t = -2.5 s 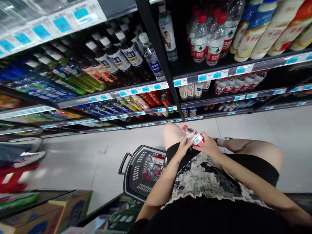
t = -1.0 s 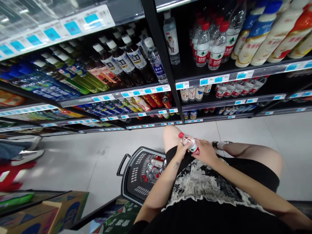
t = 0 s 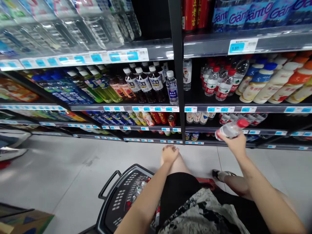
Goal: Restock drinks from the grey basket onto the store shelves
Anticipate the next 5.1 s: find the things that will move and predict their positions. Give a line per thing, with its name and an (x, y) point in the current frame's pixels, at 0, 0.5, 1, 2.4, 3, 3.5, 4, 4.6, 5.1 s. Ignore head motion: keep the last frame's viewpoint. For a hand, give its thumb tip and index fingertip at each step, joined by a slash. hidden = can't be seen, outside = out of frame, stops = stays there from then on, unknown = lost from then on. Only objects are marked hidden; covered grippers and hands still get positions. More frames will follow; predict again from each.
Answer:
small red-capped water bottle: (231, 130) (220, 88) (216, 87) stops
left hand: (177, 149)/(176, 148) (172, 149)/(173, 148) (173, 148)/(174, 149) (171, 146)/(172, 148) (173, 145)/(174, 148) stops
right hand: (218, 133)/(229, 128) (208, 93)/(220, 88) (207, 95)/(222, 83) (220, 98)/(232, 90) (217, 100)/(229, 91) (208, 99)/(219, 97) (213, 98)/(219, 99) (221, 98)/(234, 91) (221, 98)/(231, 89)

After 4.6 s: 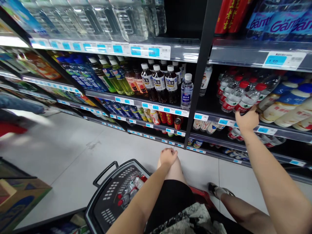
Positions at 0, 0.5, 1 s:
right hand: (237, 112)/(253, 107) (237, 112)/(251, 105) (226, 116)/(238, 106)

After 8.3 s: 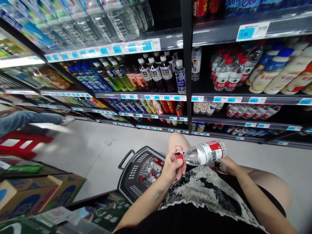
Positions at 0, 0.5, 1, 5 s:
small red-capped water bottle: (202, 154) (196, 165) (205, 164) (244, 93)
left hand: (182, 159)/(181, 154) (193, 165)/(188, 161) (194, 153)/(196, 151) (175, 135)/(173, 134)
right hand: (213, 157)/(211, 156) (200, 176)/(195, 159) unknown

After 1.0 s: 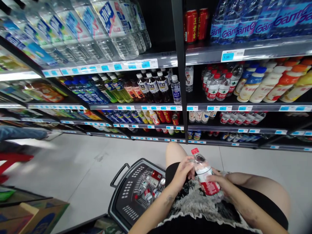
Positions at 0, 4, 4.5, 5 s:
small red-capped water bottle: (205, 173) (233, 103) (221, 88) (218, 90)
left hand: (193, 162)/(195, 159) (173, 145)/(171, 144) stops

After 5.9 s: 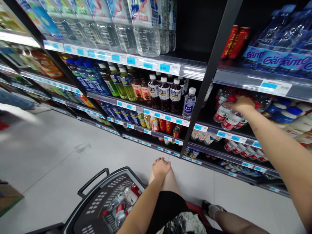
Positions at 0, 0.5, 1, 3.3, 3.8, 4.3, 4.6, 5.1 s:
small red-capped water bottle: (234, 117) (236, 117) (239, 116) (228, 109) stops
left hand: (168, 162)/(165, 160) (167, 162)/(164, 160) (168, 162)/(166, 161) (172, 160)/(171, 157) (172, 159)/(170, 157) (173, 161)/(170, 160) stops

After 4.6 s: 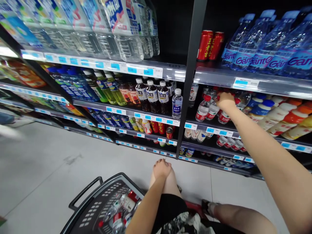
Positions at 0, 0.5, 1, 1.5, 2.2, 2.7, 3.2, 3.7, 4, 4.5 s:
small red-capped water bottle: (203, 109) (203, 109) (203, 109) (203, 109) (203, 108) (204, 119) (231, 192) (237, 180) (235, 179) (227, 179)
left hand: (168, 164)/(166, 162) (167, 163)/(165, 162) (167, 163)/(165, 162) (167, 163)/(166, 162) (168, 163)/(166, 161) (171, 162)/(168, 160) (175, 163)/(172, 160) (175, 163)/(171, 160) (181, 165)/(176, 160) (222, 195)/(218, 174)
right hand: (216, 100)/(217, 98) (217, 98)/(222, 96) (219, 120)/(235, 116) (217, 120)/(227, 119) (196, 112)/(208, 106) (198, 120)/(209, 113) (222, 188)/(228, 185) (229, 183)/(235, 180) (228, 183)/(233, 177) (223, 183)/(227, 179)

